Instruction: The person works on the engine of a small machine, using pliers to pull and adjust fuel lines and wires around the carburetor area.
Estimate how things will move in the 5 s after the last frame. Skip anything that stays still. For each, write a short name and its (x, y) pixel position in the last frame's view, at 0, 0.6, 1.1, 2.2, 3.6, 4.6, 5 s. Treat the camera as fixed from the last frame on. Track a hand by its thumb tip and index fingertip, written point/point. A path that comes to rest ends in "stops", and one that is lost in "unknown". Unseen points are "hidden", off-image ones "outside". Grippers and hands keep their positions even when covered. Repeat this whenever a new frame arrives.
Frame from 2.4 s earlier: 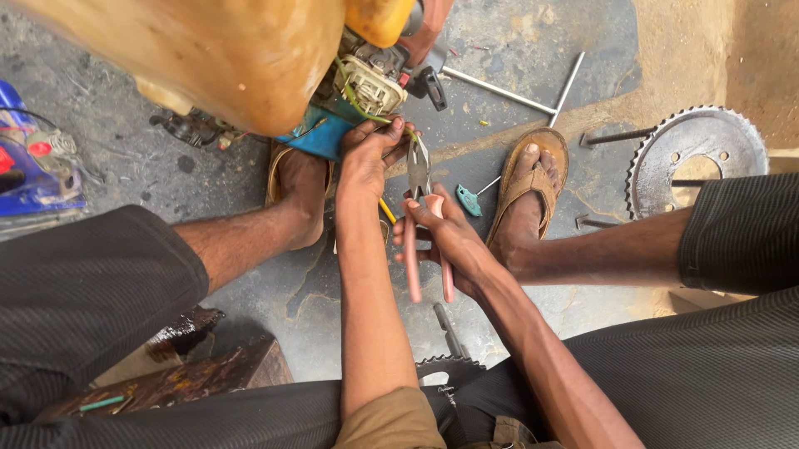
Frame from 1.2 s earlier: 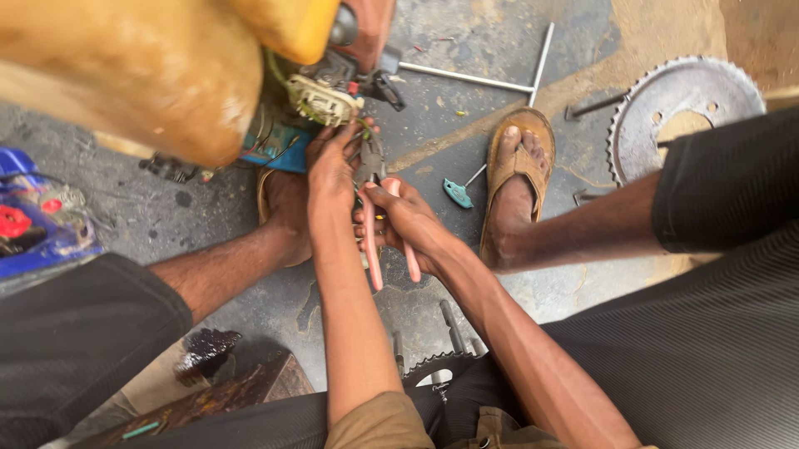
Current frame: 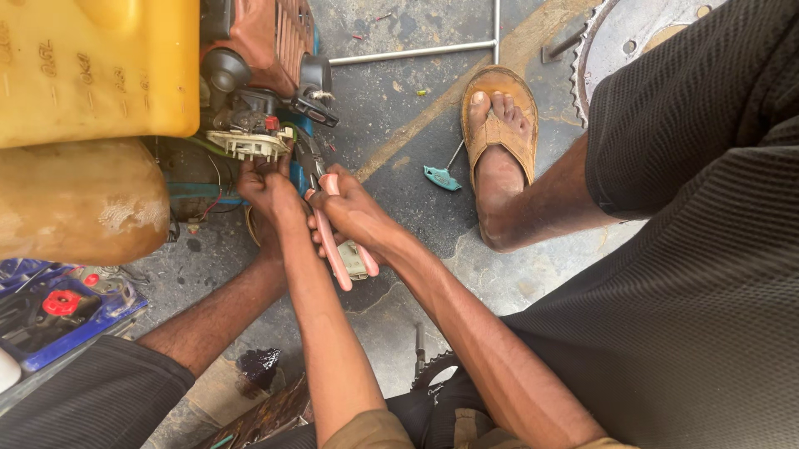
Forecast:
pink-handled pliers: (325, 203) (324, 195) (322, 194) (329, 195) (332, 190) (329, 188) (344, 186)
green fuel line: (301, 137) (299, 131) (296, 127) (310, 124) hidden hidden hidden
left hand: (270, 153)/(266, 133) (272, 161)/(267, 135) (279, 160)/(267, 132) (246, 159)/(258, 120) (258, 122)/(255, 110) stops
right hand: (308, 190)/(316, 191) (305, 182)/(315, 186) (307, 181)/(315, 184) (312, 181)/(321, 181) (330, 203)/(325, 171) (330, 197)/(332, 166) (338, 197)/(340, 167)

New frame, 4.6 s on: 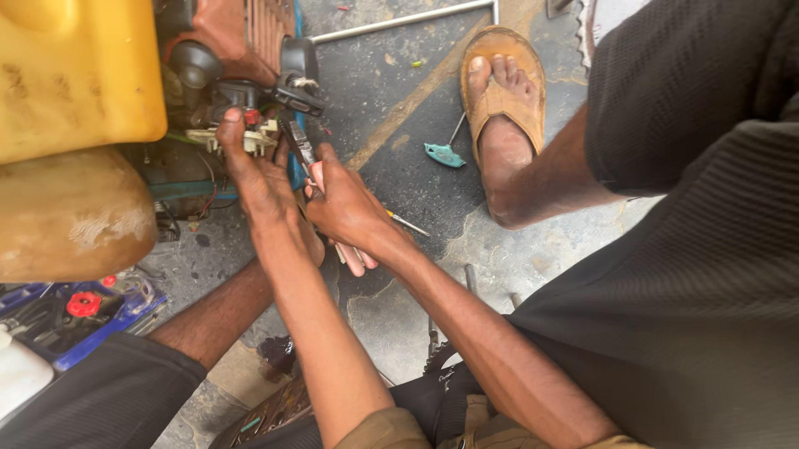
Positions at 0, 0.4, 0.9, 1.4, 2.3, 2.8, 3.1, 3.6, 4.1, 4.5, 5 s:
pink-handled pliers: (317, 187) (334, 182) (323, 191) (324, 193) (317, 189) (317, 187) (317, 186) (322, 184) (319, 187) stops
left hand: (232, 122)/(238, 107) (229, 127)/(234, 110) (229, 125)/(234, 110) (228, 127)/(235, 110) (229, 129)/(239, 111) (230, 129)/(239, 109) (225, 130)/(234, 108) (229, 131)/(233, 108) (227, 128)/(235, 108) (226, 135)/(230, 129) (224, 126)/(226, 130)
right hand: (318, 197)/(319, 162) (328, 195)/(328, 162) (327, 204)/(315, 165) (323, 203)/(314, 174) (296, 185)/(304, 167) (298, 186)/(308, 157) (304, 188)/(308, 158) (309, 183)/(312, 146) (304, 188)/(312, 148) (308, 189)/(321, 147) (309, 199)/(304, 159)

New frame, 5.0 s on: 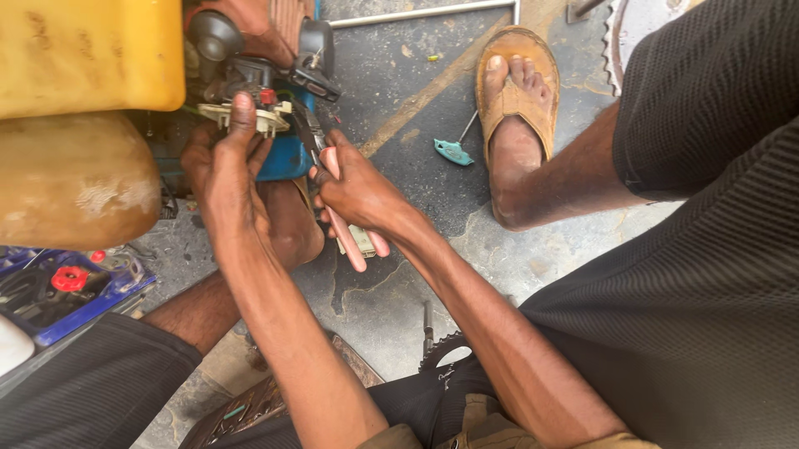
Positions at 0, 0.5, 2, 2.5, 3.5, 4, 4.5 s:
left hand: (241, 100)/(240, 106) (243, 100)/(229, 99) (243, 103)/(237, 105) (240, 101)/(236, 103) (230, 99)/(220, 96) (241, 105)/(231, 103) (237, 102)/(233, 112)
right hand: (320, 183)/(316, 143) (322, 189)/(324, 137) (317, 181)/(314, 148) (333, 193)/(325, 141) (325, 195)/(322, 142) (308, 183)/(310, 152) (321, 191)/(317, 151)

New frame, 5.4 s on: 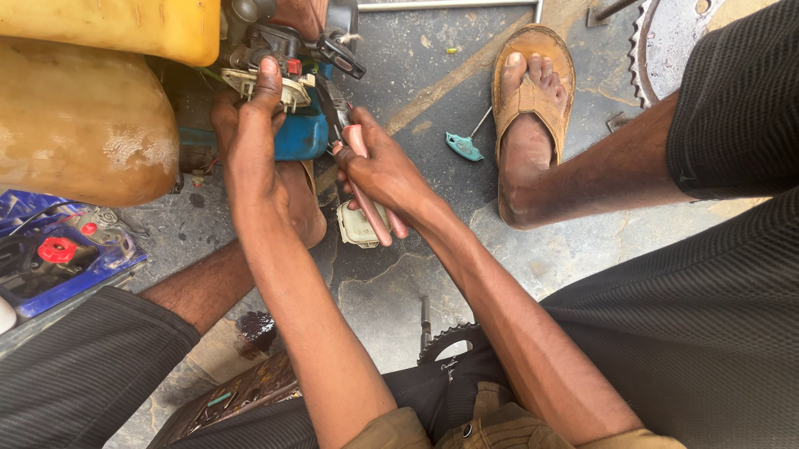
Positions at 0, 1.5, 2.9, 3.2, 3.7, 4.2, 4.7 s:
right hand: (335, 148)/(341, 120) (332, 144)/(337, 116) (331, 149)/(338, 145) (327, 149)/(336, 145) (333, 149)/(339, 138) (329, 147)/(336, 138) (328, 158)/(330, 137)

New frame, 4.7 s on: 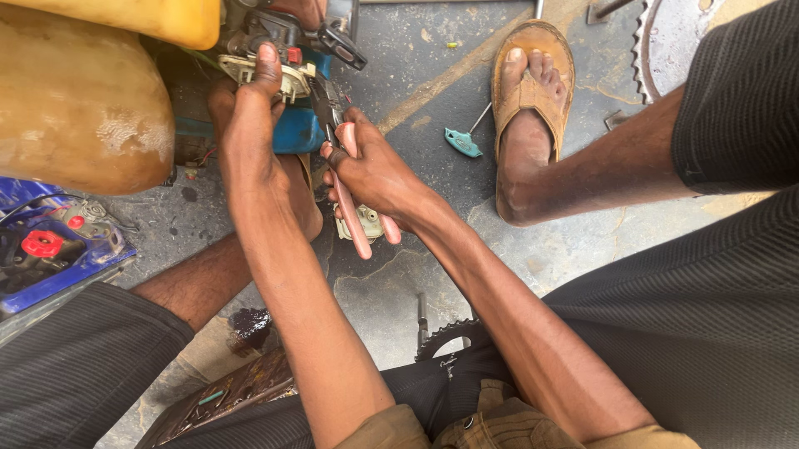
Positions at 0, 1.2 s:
left hand: (269, 48)/(262, 53) (275, 74)/(250, 74)

